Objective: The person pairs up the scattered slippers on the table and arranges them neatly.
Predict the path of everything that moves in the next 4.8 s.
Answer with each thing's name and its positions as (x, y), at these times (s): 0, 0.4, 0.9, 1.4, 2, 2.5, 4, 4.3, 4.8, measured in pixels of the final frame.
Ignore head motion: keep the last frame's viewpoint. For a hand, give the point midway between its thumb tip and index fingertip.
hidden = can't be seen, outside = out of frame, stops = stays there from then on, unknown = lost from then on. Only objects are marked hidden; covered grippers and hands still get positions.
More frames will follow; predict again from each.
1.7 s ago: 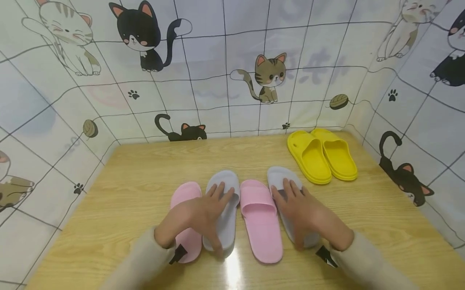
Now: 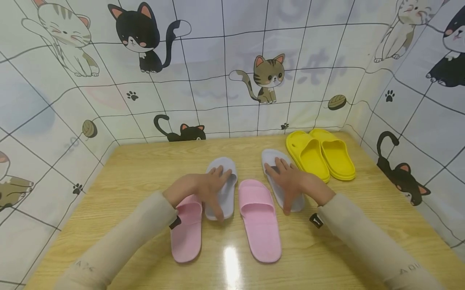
gray slipper: (221, 188) (221, 186) (222, 184) (222, 181) (223, 177) (225, 172) (233, 160) (238, 159) (243, 159)
gray slipper: (282, 180) (281, 178) (280, 173) (279, 169) (278, 165) (277, 162) hidden (278, 161) (278, 161)

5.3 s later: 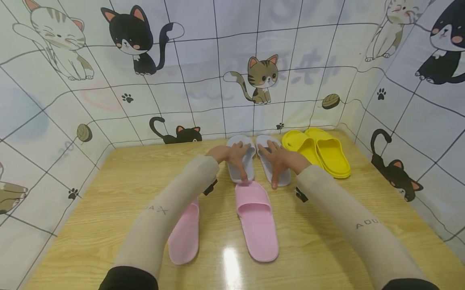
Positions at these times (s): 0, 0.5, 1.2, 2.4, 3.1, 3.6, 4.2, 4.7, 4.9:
pink slipper: (256, 220) (256, 220) (256, 220) (256, 220) (256, 228) (249, 232) (244, 232) (242, 231) (238, 230)
right hand: (267, 165) (267, 164) (268, 163) (254, 196) (254, 206) (248, 209) (242, 211) (239, 210) (236, 209)

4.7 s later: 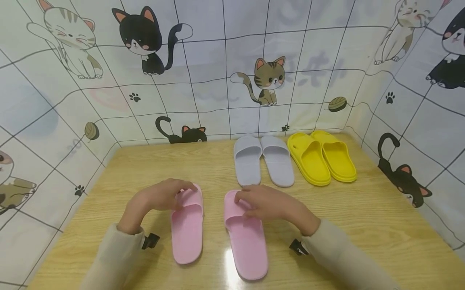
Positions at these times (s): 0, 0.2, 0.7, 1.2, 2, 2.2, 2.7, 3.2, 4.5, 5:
pink slipper: (187, 222) (188, 222) (187, 218) (187, 210) (187, 205) (187, 204) (189, 203) (189, 203) (189, 192) (190, 182)
pink slipper: (246, 233) (242, 232) (230, 221) (225, 207) (224, 207) (224, 206) (223, 204) (222, 204) (220, 190) (219, 180)
left hand: (191, 198) (190, 198) (190, 194) (189, 188) (197, 203) (199, 206) (202, 213) (201, 211) (201, 197) (201, 187)
right hand: (244, 211) (241, 210) (229, 200) (224, 189) (216, 220) (217, 223) (216, 221) (216, 219) (214, 202) (213, 190)

